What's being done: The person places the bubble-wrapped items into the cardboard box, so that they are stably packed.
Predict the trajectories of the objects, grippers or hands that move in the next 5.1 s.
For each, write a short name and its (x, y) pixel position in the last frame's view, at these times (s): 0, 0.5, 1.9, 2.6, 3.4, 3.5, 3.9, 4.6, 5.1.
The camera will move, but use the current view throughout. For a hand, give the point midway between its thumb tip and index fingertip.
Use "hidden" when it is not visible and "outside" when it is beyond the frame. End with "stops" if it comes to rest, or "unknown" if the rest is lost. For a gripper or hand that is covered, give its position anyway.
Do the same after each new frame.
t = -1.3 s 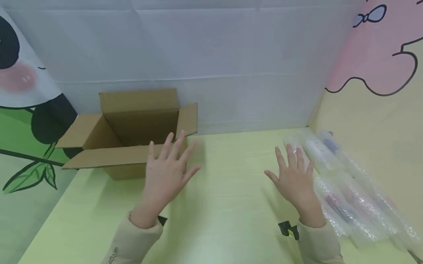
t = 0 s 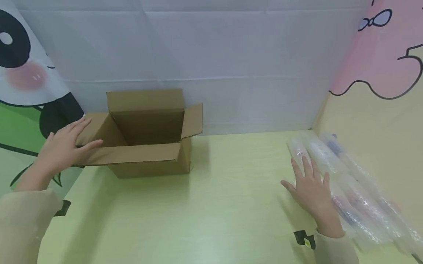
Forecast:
open cardboard box: (145, 137) (145, 137) (148, 137) (176, 142) (206, 154) (211, 157) (222, 166) stops
bubble-wrapped green and red item: (345, 226) (345, 226) (345, 226) (345, 226) (345, 226) (345, 226) (317, 201) (343, 185) (332, 133)
left hand: (93, 130) (94, 134) (103, 146) (131, 152) (163, 164) (166, 167) (177, 176) (182, 181) (183, 179)
right hand: (280, 169) (295, 180) (307, 197) (306, 199) (307, 199) (307, 198) (308, 200) (331, 185) (329, 138)

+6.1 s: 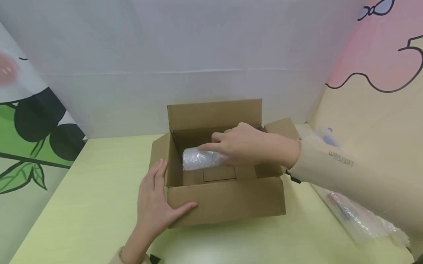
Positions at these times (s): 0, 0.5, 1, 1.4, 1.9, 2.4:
bubble-wrapped green and red item: (215, 157) (213, 162) (213, 163) (214, 166) (215, 167) (215, 176)
right hand: (206, 156) (198, 161) (197, 163) (198, 165) (199, 164) (202, 137)

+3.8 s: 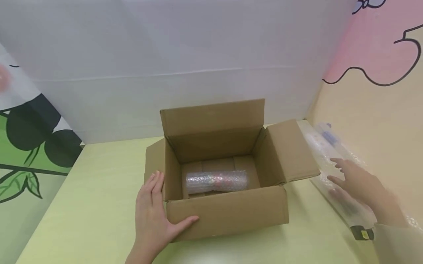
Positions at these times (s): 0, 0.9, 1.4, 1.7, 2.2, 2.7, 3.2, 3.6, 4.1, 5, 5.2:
bubble-wrapped pink and dark item: (344, 203) (342, 199) (348, 190) (358, 169) (359, 131) (311, 127) (253, 139) (227, 148) (214, 157) (213, 161) (214, 165)
right hand: (320, 168) (326, 191) (330, 185) (345, 166) (356, 135) (308, 132) (249, 142) (224, 148) (206, 151) (203, 161) (202, 164)

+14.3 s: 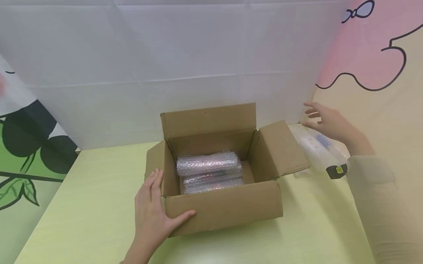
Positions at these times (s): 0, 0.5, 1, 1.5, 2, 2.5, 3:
bubble-wrapped pale pink item: (301, 173) (301, 173) (301, 173) (305, 161) (306, 145) (317, 130) hidden
right hand: (296, 114) (293, 136) (292, 148) (290, 153) (299, 145) (314, 128) unknown

